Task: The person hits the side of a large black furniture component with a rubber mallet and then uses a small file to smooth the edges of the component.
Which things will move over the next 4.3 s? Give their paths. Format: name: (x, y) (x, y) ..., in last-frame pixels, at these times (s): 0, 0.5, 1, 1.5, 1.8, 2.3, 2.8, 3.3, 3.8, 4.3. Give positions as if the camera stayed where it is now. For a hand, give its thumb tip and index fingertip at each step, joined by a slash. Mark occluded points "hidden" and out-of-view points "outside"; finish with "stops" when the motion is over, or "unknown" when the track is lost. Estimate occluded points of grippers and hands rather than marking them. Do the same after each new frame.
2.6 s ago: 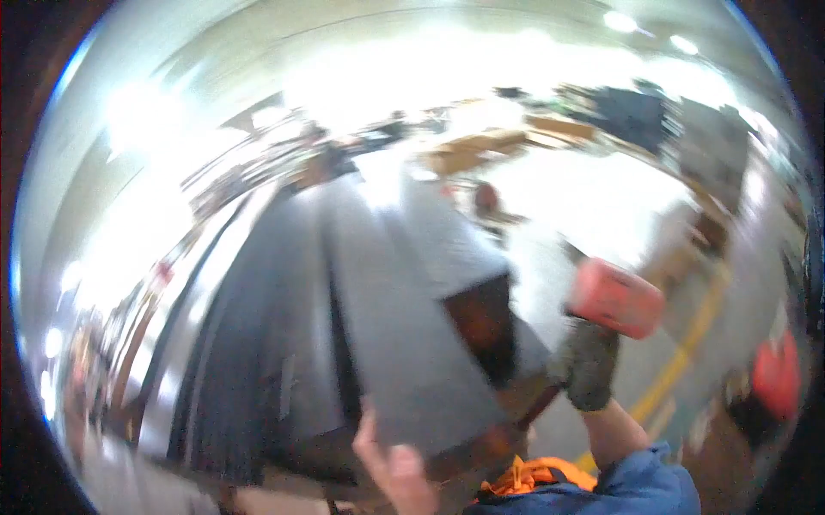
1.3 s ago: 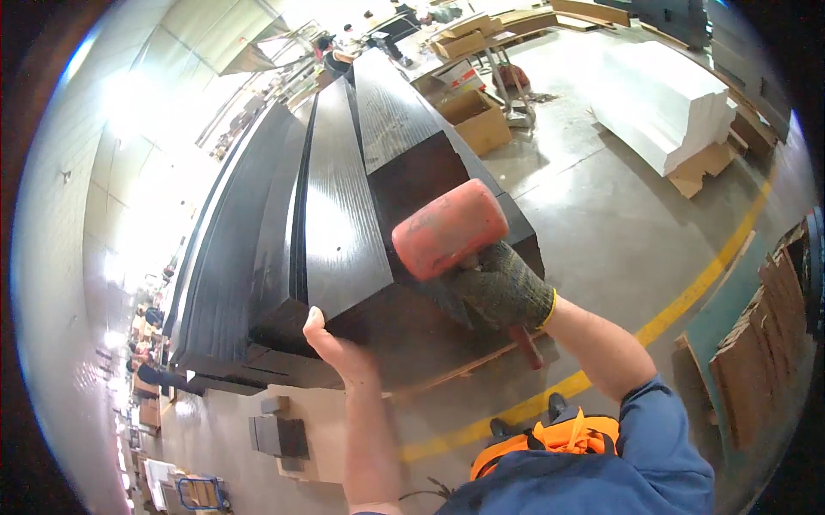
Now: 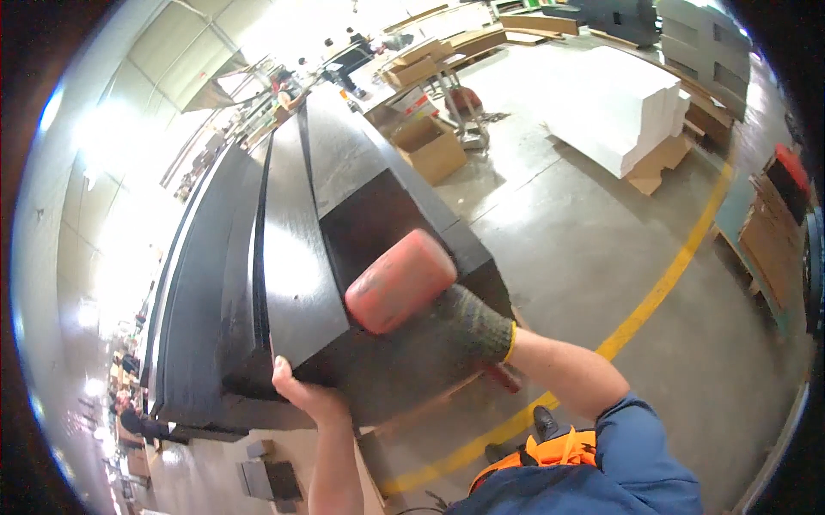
red rubber mallet: (401, 282) (406, 276) (429, 285) (449, 301) (457, 311) (493, 327) (503, 349) (473, 323) (461, 322) (454, 339)
left hand: (280, 362)/(292, 343) (278, 361)/(293, 344) (277, 357)/(296, 340) (270, 361)/(288, 348) (263, 364)/(284, 351) (311, 487)/(300, 456) outside (393, 406)/(344, 375) (400, 375)/(370, 367) (394, 379)/(365, 371)
right hand: (398, 333)/(393, 316) (397, 325)/(399, 308) (424, 323)/(422, 316) (446, 337)/(447, 340) (455, 347)/(454, 347) (485, 351)/(481, 350) (504, 374)/(498, 361) (468, 353)/(464, 340) (459, 355)/(454, 341) (458, 364)/(457, 359)

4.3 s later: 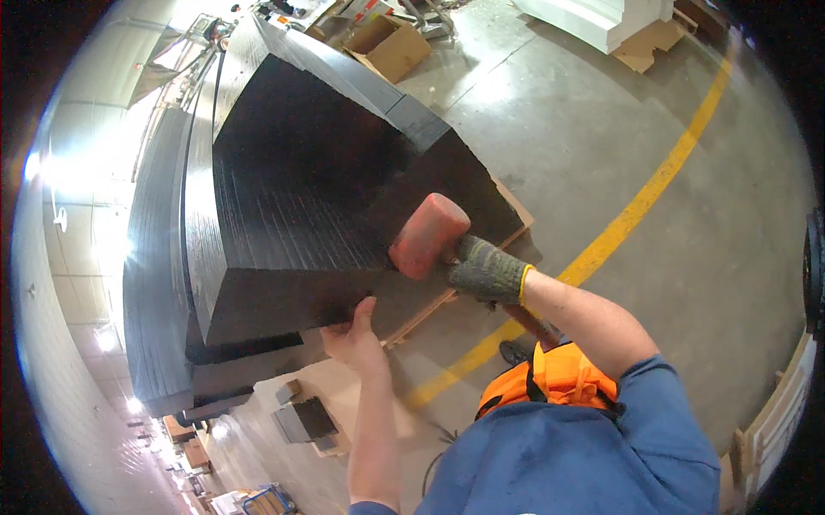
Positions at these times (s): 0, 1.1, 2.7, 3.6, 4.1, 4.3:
red rubber mallet: (429, 237) (406, 217) (418, 233) (412, 223) (417, 233) (434, 211)
left hand: (369, 299)/(336, 296) (337, 301)/(316, 298) (331, 311)/(313, 304) stops
right hand: (438, 268)/(438, 261) (418, 249)/(420, 258) (429, 266)/(431, 266) (417, 262)/(422, 271) (426, 265)/(427, 272) (440, 254)/(434, 250)

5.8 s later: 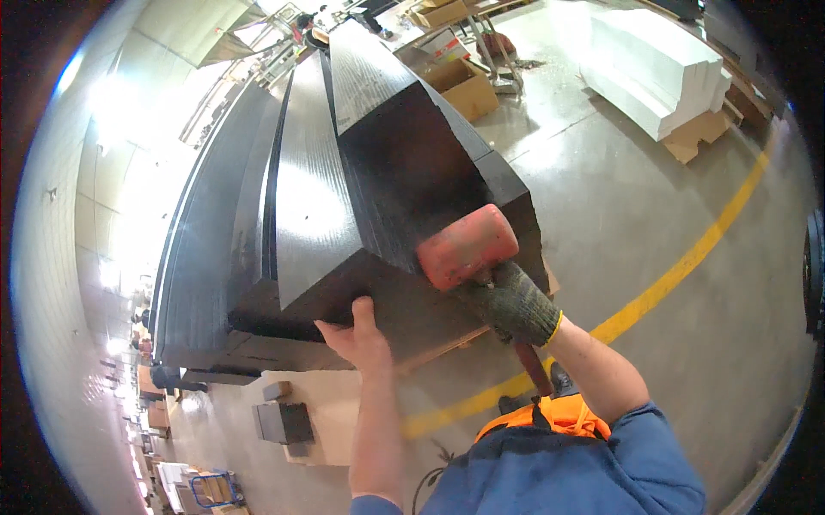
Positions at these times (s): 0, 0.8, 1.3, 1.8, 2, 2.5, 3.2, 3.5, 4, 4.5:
red rubber mallet: (468, 247) (480, 233) (456, 344) (445, 336) (445, 337) (404, 328) (385, 323) (414, 315) (428, 318) (413, 314)
left hand: (353, 297)/(327, 287) (376, 293)/(336, 283) (269, 302)/(312, 258) (275, 297)/(314, 260) (278, 296)/(316, 259) (277, 300)/(315, 260) (278, 300)/(317, 260) (277, 300)/(313, 264) (336, 286)/(311, 266) (307, 294)/(308, 263)
right hand: (462, 288)/(463, 261) (461, 297)/(455, 270) (440, 345)/(427, 318) (446, 321)/(415, 307) (425, 312)/(418, 292) (396, 328)/(371, 298) (369, 348)/(382, 308) (414, 319)/(402, 301) (436, 321)/(426, 301) (408, 334)/(401, 299)

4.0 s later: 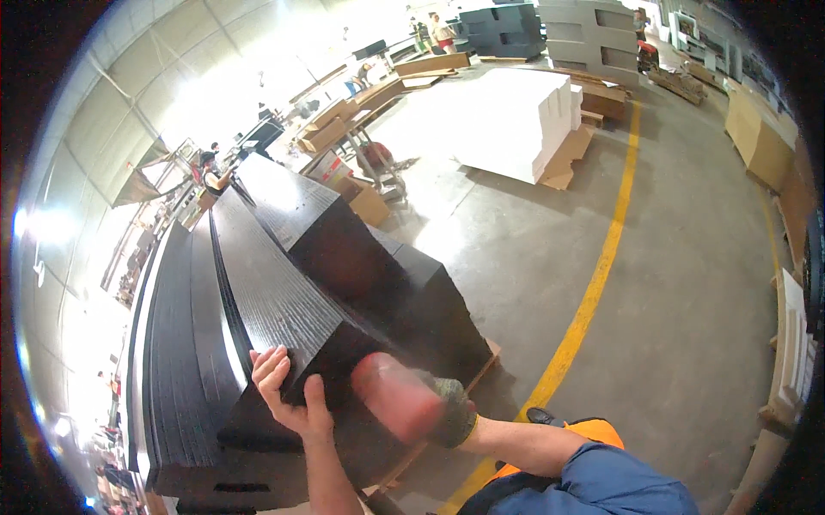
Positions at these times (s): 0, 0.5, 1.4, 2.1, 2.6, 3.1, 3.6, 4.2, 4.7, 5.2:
red rubber mallet: (398, 397) (385, 392) (403, 430) (419, 438) (413, 435) (432, 318) (368, 298) (392, 306) (394, 316) (424, 442)
left hand: (318, 376)/(290, 366) (296, 385)/(287, 363) (278, 390)/(274, 370) (266, 396)/(262, 369) (260, 395)/(255, 371) (278, 403)/(273, 381) (285, 392)/(277, 385) (286, 390)/(272, 385) (286, 389)/(274, 385) (259, 413)/(276, 383)
right hand: (407, 395)/(391, 383) (388, 408)/(369, 386) (411, 429)/(396, 425) (420, 433)/(415, 421) (416, 426)/(413, 414) (432, 371)/(417, 349) (379, 339)/(376, 336) (405, 353)/(393, 343) (404, 358)/(398, 349) (427, 436)/(411, 423)

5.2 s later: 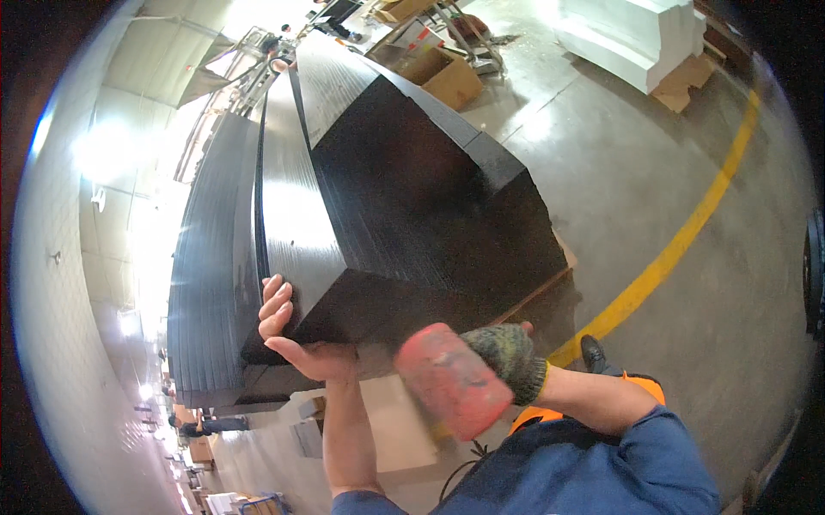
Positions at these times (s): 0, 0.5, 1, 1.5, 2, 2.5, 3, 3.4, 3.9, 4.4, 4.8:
red rubber mallet: (452, 381) (417, 356) (421, 359) (431, 364) (446, 368) (449, 362) (442, 344) (528, 315) (567, 278) (508, 249) (483, 245)
left hand: (266, 351)/(287, 316) (263, 344)/(284, 309) (259, 345)/(280, 309) (256, 338)/(276, 306) (255, 337)/(273, 304) (248, 342)/(260, 306) (259, 334)/(255, 299) (293, 343)/(290, 283) (378, 320)/(344, 312) (427, 319)/(381, 305) (410, 325)/(371, 313)
right hand: (458, 376)/(446, 356) (424, 371)/(426, 343) (430, 366)/(436, 338) (434, 363)/(439, 341) (450, 358)/(457, 341) (454, 358)/(454, 340) (424, 350)/(429, 350) (520, 341)/(524, 322) (570, 306)/(567, 298) (523, 300)/(520, 281) (503, 293)/(503, 262)

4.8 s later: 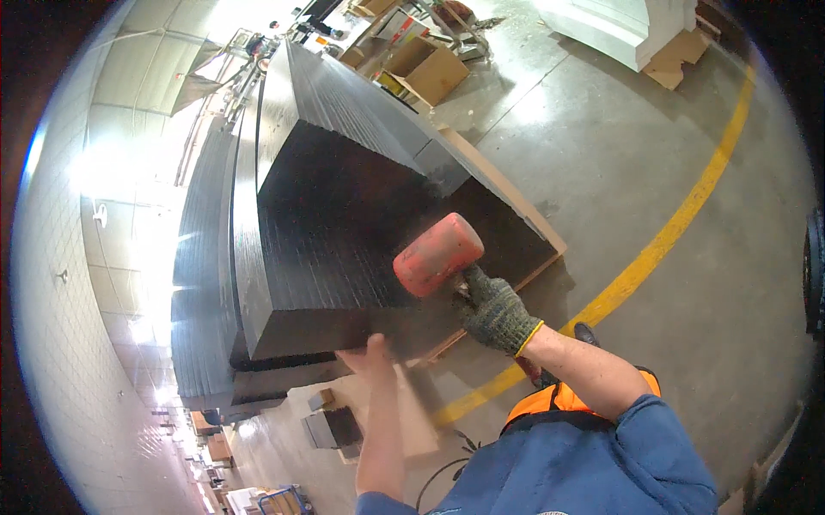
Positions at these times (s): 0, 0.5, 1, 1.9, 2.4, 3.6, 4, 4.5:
red rubber mallet: (438, 255) (423, 258) (417, 259) (453, 263) (442, 266) (422, 271) (410, 267) (414, 266)
left hand: (376, 329)/(343, 318) (358, 328)/(336, 319) (356, 328)/(334, 321) (349, 336)/(330, 325) (349, 338)/(326, 328) (352, 338)/(331, 330) stops
right hand: (459, 300)/(459, 270) (444, 305)/(442, 276) (444, 296)/(443, 269) (474, 297)/(474, 275) (466, 303)/(463, 281) (453, 302)/(450, 279) (442, 298)/(438, 279) (443, 296)/(440, 278)

